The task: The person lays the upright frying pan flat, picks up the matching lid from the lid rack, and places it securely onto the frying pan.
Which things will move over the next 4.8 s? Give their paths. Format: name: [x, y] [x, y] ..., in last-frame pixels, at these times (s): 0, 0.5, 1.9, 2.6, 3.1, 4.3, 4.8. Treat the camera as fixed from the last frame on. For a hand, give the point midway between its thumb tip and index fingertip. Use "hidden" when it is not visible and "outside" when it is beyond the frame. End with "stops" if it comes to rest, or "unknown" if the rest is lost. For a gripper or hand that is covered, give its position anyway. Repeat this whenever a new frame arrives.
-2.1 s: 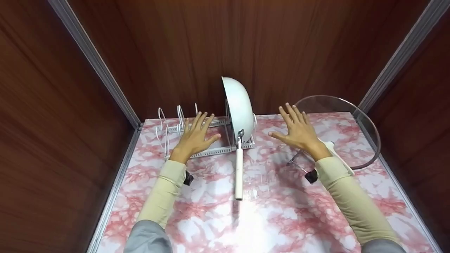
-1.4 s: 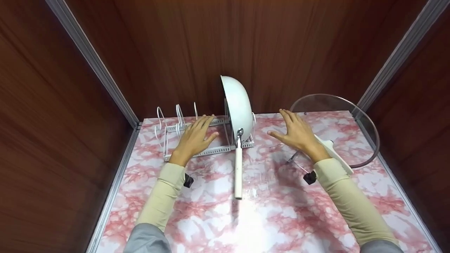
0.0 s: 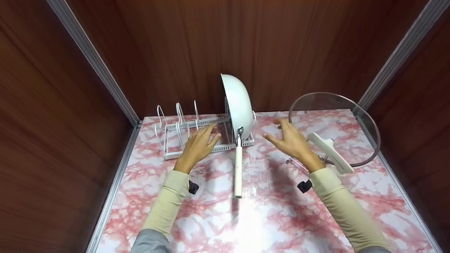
left hand: [221, 126] [222, 128] [229, 136] [235, 142] [237, 144] [244, 148] [246, 147]
right hand: [272, 126] [271, 127] [264, 137] [253, 146] [248, 150] [240, 160] [238, 163]

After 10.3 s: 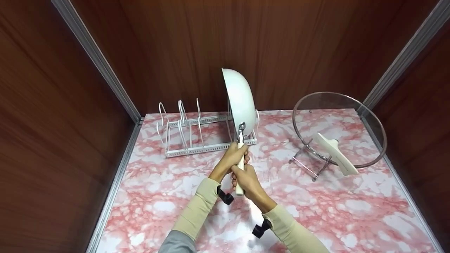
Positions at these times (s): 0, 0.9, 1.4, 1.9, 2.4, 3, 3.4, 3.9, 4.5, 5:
white frying pan with dark interior: [241, 104] [241, 100] [241, 99] [241, 97] [241, 93] [242, 87] [244, 86] [247, 85] [252, 86] [256, 85]
left hand: [250, 148] [251, 145] [252, 143] [251, 143] [252, 140] [254, 137] [255, 137] [258, 138] [263, 137] [265, 138]
right hand: [236, 168] [236, 166] [236, 164] [237, 164] [237, 162] [238, 160] [239, 160] [241, 162] [245, 165] [249, 166]

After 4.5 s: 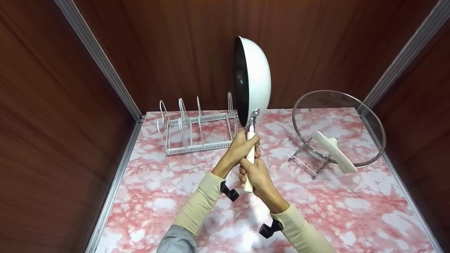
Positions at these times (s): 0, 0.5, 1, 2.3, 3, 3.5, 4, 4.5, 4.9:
white frying pan with dark interior: [252, 84] [256, 84] [256, 84] [260, 79] [256, 78] [254, 80] [254, 82] [256, 85] [258, 86]
left hand: [263, 135] [265, 136] [267, 137] [271, 140] [268, 140] [266, 137] [266, 137] [266, 139] [269, 139]

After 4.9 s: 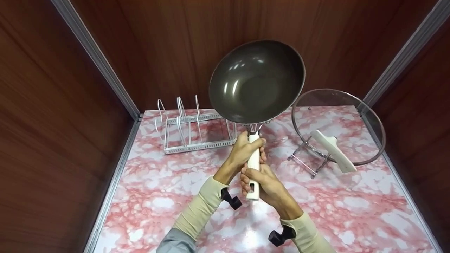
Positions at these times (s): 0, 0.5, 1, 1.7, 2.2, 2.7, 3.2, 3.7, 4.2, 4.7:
white frying pan with dark interior: [257, 84] [257, 85] [255, 86] [253, 88] [252, 91] [251, 93] [253, 97] [253, 100] [253, 102] [255, 106]
left hand: [268, 139] [268, 135] [266, 139] [262, 140] [259, 142] [253, 144] [252, 148] [247, 151] [244, 153] [242, 156]
right hand: [248, 170] [247, 170] [246, 171] [241, 170] [241, 167] [271, 142] [292, 119] [297, 99] [298, 91] [291, 100]

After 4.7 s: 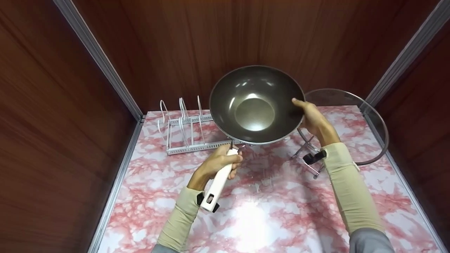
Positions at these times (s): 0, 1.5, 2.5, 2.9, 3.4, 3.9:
white frying pan with dark interior: [257, 106] [262, 111] [264, 113] [264, 115] [266, 118] [267, 120]
left hand: [244, 156] [241, 158] [233, 161] [228, 163] [226, 165] [220, 168]
right hand: [293, 100] [305, 116] [307, 122] [307, 125] [307, 128] [306, 131]

